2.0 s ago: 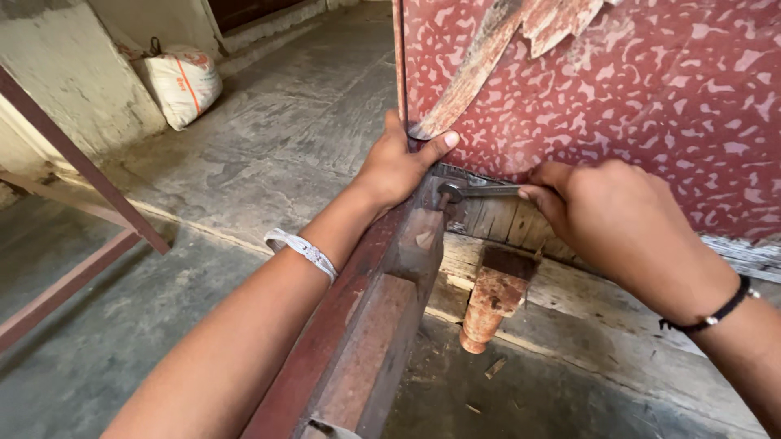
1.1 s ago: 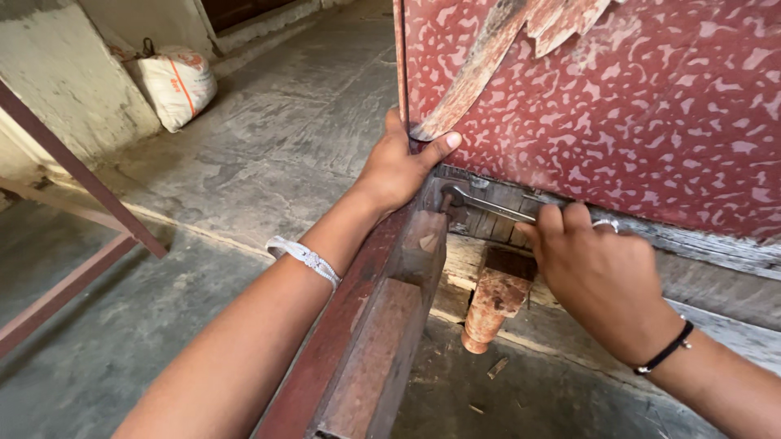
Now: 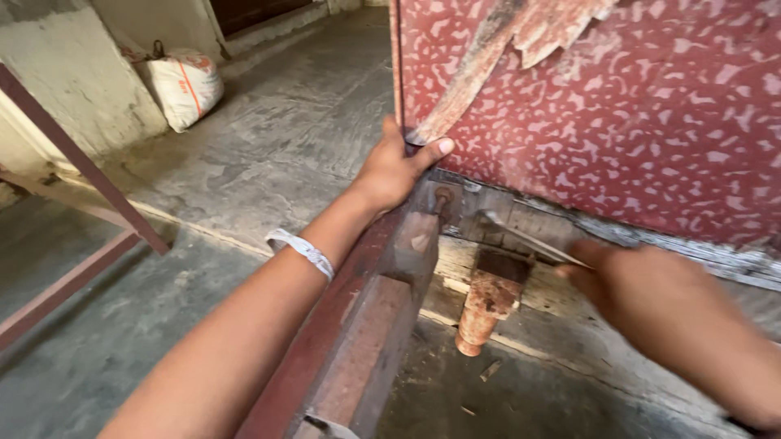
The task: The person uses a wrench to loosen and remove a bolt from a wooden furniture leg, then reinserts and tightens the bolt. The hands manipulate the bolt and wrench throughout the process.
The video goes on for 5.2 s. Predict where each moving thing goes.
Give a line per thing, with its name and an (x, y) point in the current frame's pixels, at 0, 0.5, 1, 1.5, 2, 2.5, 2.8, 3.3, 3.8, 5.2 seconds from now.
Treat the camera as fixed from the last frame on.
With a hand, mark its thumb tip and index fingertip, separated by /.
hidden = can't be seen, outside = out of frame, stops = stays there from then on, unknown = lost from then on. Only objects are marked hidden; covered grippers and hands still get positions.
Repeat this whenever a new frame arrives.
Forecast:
silver open-ended wrench: (537, 244) (507, 230) (500, 237) (492, 230) (517, 232) (484, 236) (452, 373) (480, 393) stops
right hand: (571, 276)/(588, 268) (521, 237)/(539, 224) (515, 258)/(509, 238) (506, 252)/(506, 241) (546, 243)/(549, 242) (476, 240)/(469, 251) (449, 383)/(453, 383) (440, 330)/(442, 339) (451, 223)/(446, 237) (465, 224)/(449, 231)

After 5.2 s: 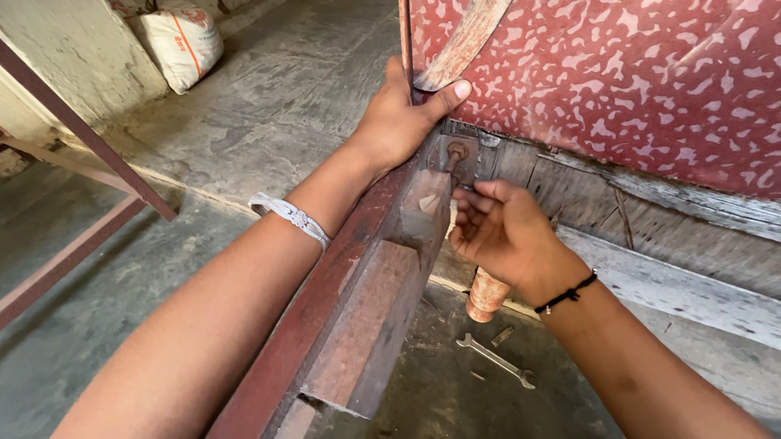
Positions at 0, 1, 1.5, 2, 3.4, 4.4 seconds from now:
right hand: (481, 185)/(463, 192) (491, 183)/(473, 188) (477, 188)/(464, 199) (462, 179)/(469, 198) (479, 185)/(466, 197) (481, 185)/(468, 196)

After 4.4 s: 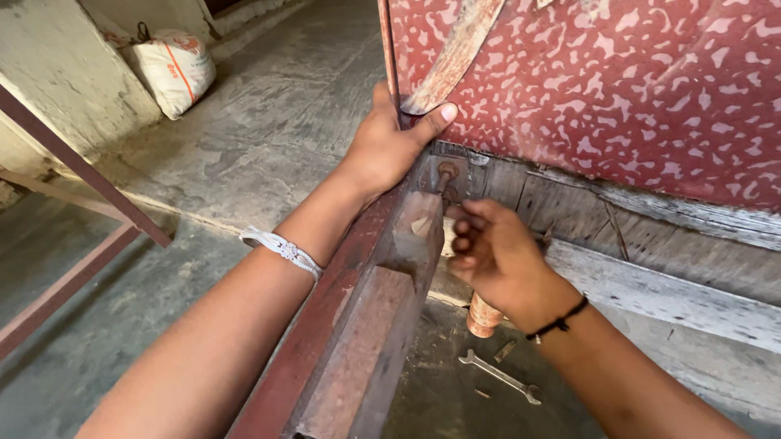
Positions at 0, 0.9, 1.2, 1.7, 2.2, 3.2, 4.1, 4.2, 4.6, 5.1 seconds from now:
right hand: (472, 204)/(460, 215) (476, 206)/(458, 214) (478, 210)/(461, 218) (480, 210)/(462, 215) (484, 213)/(461, 208) (471, 224)/(457, 217) (469, 209)/(461, 210) stops

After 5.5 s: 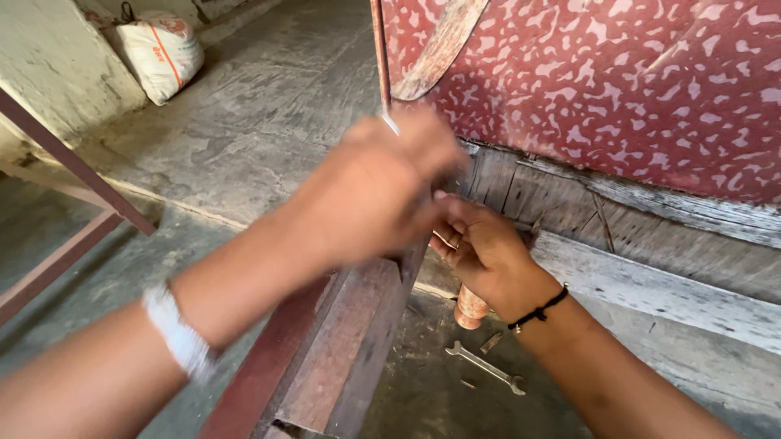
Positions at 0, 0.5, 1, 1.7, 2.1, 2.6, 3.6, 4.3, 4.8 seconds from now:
left hand: (452, 212)/(453, 169) (447, 274)/(458, 242) (450, 271)/(438, 256) (440, 218)/(431, 186) (437, 232)/(437, 182) (430, 225)/(417, 202) (429, 247)/(435, 195) (430, 246)/(443, 177) (430, 245)/(437, 185)
right hand: (444, 195)/(442, 199) (454, 201)/(443, 198) (475, 195)/(463, 197) (446, 198)/(443, 196) (468, 207)/(464, 204) (470, 212)/(465, 201) (468, 205)/(456, 202) (445, 210)/(433, 209) (450, 205)/(442, 206)

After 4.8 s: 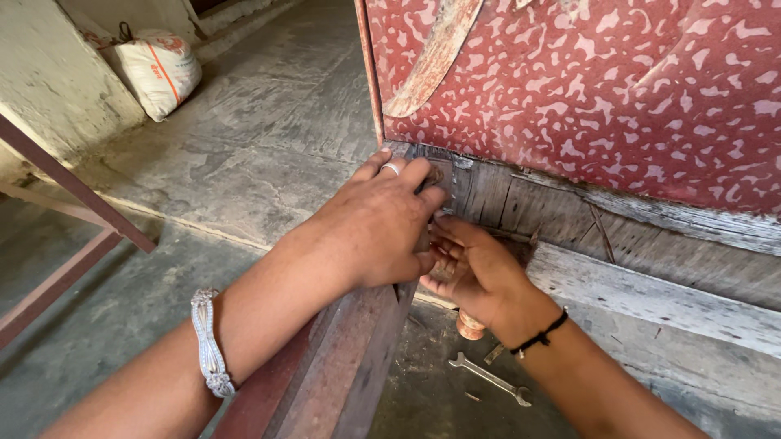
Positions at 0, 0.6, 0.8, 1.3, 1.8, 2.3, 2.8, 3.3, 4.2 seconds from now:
left hand: (426, 264)/(432, 204) (430, 267)/(436, 205) (427, 258)/(430, 201) (439, 303)/(416, 293) (488, 347)/(486, 332) (450, 398)/(443, 367) outside/(435, 393) outside/(431, 395) (506, 329)/(490, 247)
right hand: (446, 222)/(438, 224) (441, 223)/(433, 222) (447, 242)/(434, 236) (448, 302)/(444, 300) (477, 330)/(478, 332) (467, 371)/(459, 362) (456, 407)/(452, 394) (454, 409)/(446, 391) (508, 258)/(498, 231)

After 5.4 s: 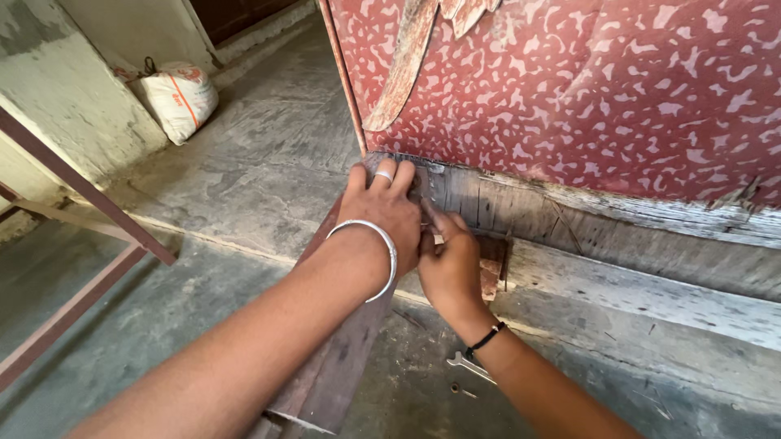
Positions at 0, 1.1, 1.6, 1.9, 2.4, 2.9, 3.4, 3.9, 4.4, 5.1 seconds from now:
left hand: (417, 236)/(399, 212) (406, 235)/(402, 209) (410, 230)/(404, 199) (411, 232)/(406, 197) (415, 254)/(407, 204) (413, 248)/(403, 205) (416, 247)/(401, 207) (408, 238)/(403, 201) (411, 234)/(407, 206) (416, 240)/(411, 215)
right hand: (428, 233)/(425, 201) (411, 222)/(417, 206) (413, 229)/(419, 205) (418, 224)/(423, 208) (430, 229)/(417, 211) (423, 233)/(410, 215) (425, 236)/(407, 228) (412, 203)/(389, 200) (424, 202)/(396, 200) (420, 204)/(390, 209)

